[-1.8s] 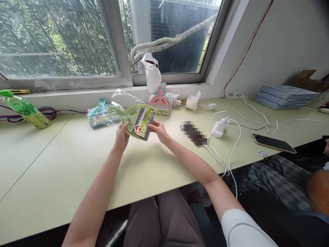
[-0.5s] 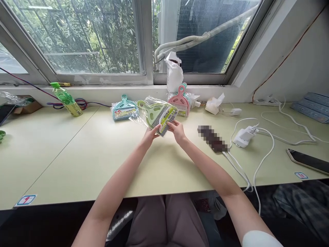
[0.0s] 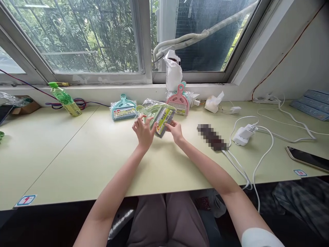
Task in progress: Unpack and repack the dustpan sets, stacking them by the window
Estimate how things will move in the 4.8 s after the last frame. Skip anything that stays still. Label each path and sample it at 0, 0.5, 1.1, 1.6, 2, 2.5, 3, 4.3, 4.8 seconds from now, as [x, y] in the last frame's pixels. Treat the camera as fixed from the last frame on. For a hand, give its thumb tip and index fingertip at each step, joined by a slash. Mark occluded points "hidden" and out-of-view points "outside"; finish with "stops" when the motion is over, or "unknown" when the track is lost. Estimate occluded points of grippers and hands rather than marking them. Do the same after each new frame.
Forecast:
green dustpan set in plastic wrap: [158, 118] [157, 121] [156, 123] [156, 122] [151, 125] [147, 127] [158, 122] [162, 116] [161, 116]
left hand: [156, 123]/[153, 118] [153, 128]/[156, 123] [154, 127]/[155, 126] [156, 130]/[157, 128] [155, 130]/[156, 120] [153, 127]/[153, 118] [158, 130]/[160, 122] [162, 125]/[161, 122] [163, 128]/[161, 125]
right hand: [164, 123]/[166, 122] [163, 127]/[163, 125] [162, 127]/[163, 126] [162, 127]/[163, 126] [158, 129]/[160, 128] [156, 132]/[157, 129] [163, 128]/[164, 126] [167, 122]/[169, 122] [167, 124]/[167, 122]

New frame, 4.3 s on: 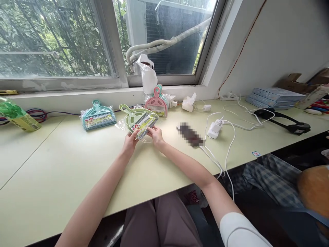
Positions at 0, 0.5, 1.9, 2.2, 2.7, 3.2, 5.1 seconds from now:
green dustpan set in plastic wrap: [140, 121] [139, 121] [126, 124] [130, 127] [133, 126] [134, 128] [135, 123]
left hand: [140, 130]/[140, 127] [142, 133]/[140, 130] [126, 132]/[126, 130] [124, 135]/[124, 132] [129, 137]/[131, 135] [131, 138]/[131, 138] [129, 136]/[122, 130]
right hand: [146, 127]/[148, 126] [146, 128]/[146, 127] [149, 128]/[145, 125] [148, 128]/[146, 119] [150, 126]/[145, 121] stops

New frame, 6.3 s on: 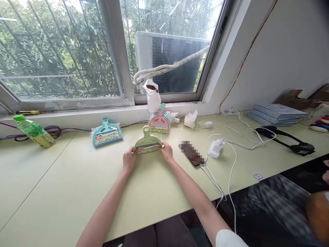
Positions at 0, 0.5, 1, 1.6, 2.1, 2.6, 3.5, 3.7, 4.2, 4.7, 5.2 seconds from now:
green dustpan set in plastic wrap: [148, 143] [159, 127] [161, 121] [160, 121] [162, 120] [162, 120] [161, 123] stops
teal dustpan set in plastic wrap: [107, 132] [107, 132] [107, 132] [107, 132] [107, 132] [107, 132] [123, 154] [130, 154] [142, 147] [140, 144] [142, 145]
left hand: [138, 149]/[138, 150] [150, 132]/[149, 131] [152, 126]/[149, 125] [153, 126]/[147, 123] [151, 123]/[140, 120] [136, 126]/[127, 123] [119, 150]/[115, 149] [127, 149]/[124, 146] [139, 149]/[136, 144] [140, 150]/[137, 144] [142, 151]/[140, 144]
right hand: [160, 146]/[159, 145] [168, 134]/[168, 133] [168, 130]/[171, 128] [165, 131]/[171, 125] [169, 130]/[171, 123] [167, 132]/[164, 129] [155, 148]/[152, 147] [149, 151]/[149, 150] [156, 143]/[155, 136] [145, 152]/[145, 153] [144, 154]/[145, 150]

